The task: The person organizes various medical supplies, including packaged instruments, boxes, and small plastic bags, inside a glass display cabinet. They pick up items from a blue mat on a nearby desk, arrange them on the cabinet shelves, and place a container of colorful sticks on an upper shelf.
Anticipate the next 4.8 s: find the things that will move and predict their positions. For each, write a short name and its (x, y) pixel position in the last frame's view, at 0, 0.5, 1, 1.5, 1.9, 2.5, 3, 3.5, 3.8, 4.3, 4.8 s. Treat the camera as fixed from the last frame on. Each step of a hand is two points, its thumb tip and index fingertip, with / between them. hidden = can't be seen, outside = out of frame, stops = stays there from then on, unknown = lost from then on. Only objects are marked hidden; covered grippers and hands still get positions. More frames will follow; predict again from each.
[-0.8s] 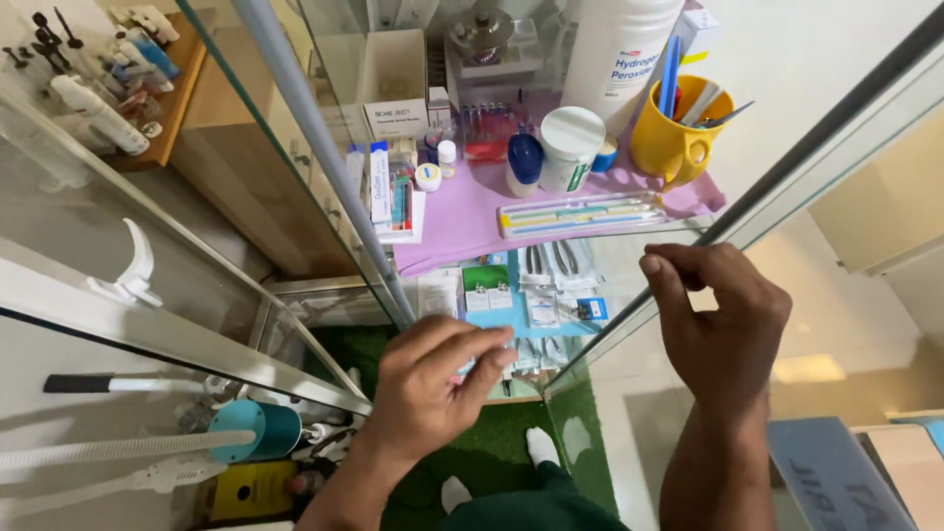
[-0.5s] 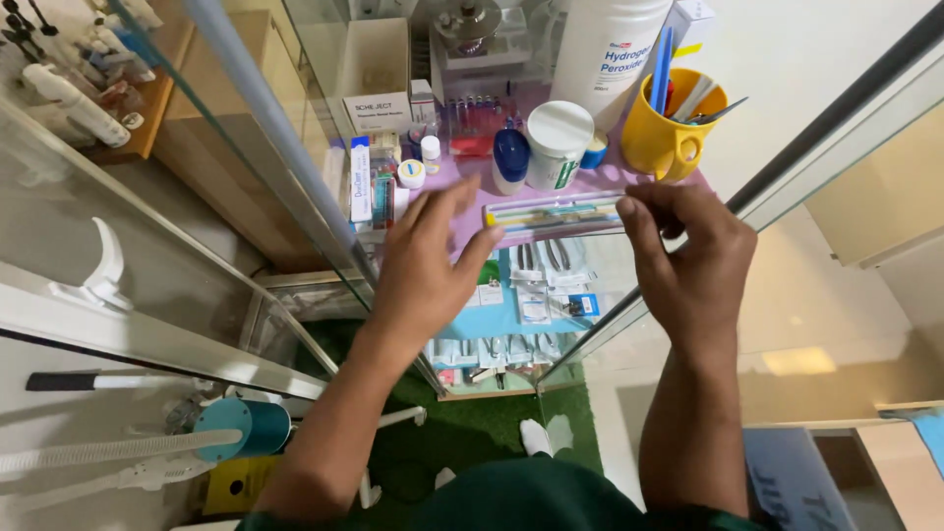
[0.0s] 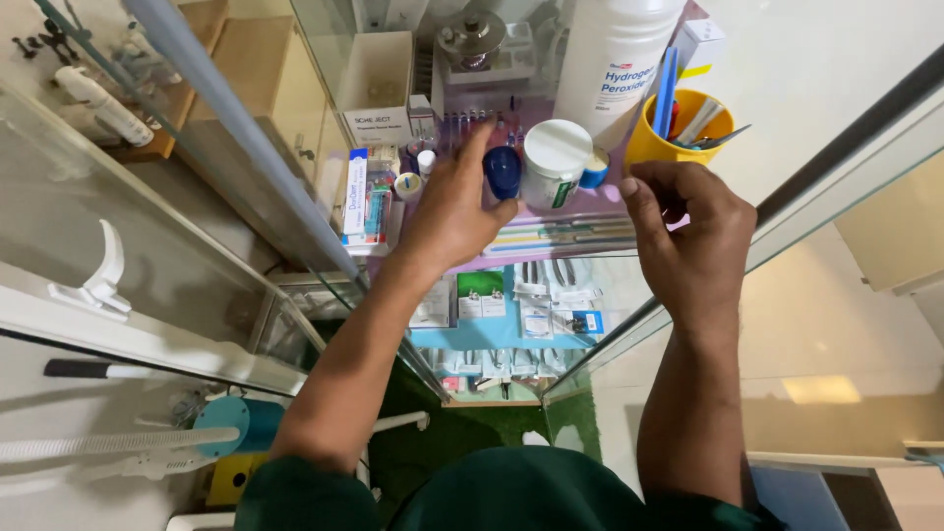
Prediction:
small jar with dark blue lid: (501, 174) (490, 184) (508, 171) (516, 173) hidden hidden hidden hidden (431, 149) stops
open white cardboard box: (378, 86) (378, 86) (378, 86) (378, 86) (389, 68) (352, 46) (364, 33) (365, 28) (367, 47) stops
left hand: (518, 210)/(487, 119) (493, 222)/(471, 128) (524, 196)/(503, 127) (526, 193)/(518, 134) (459, 198)/(439, 157) (431, 176)/(409, 133) (432, 170)/(414, 132) (433, 172)/(421, 139) (428, 164)/(412, 124) (427, 161)/(412, 119) (436, 125)/(426, 79)
right hand: (627, 177)/(638, 172) (592, 180)/(620, 145) (562, 214)/(565, 174) (506, 120)/(511, 101) (411, 106)/(410, 88) (419, 119)/(399, 106) (429, 114)/(408, 93) (396, 75)/(401, 67) (393, 88)/(391, 68) outside outside

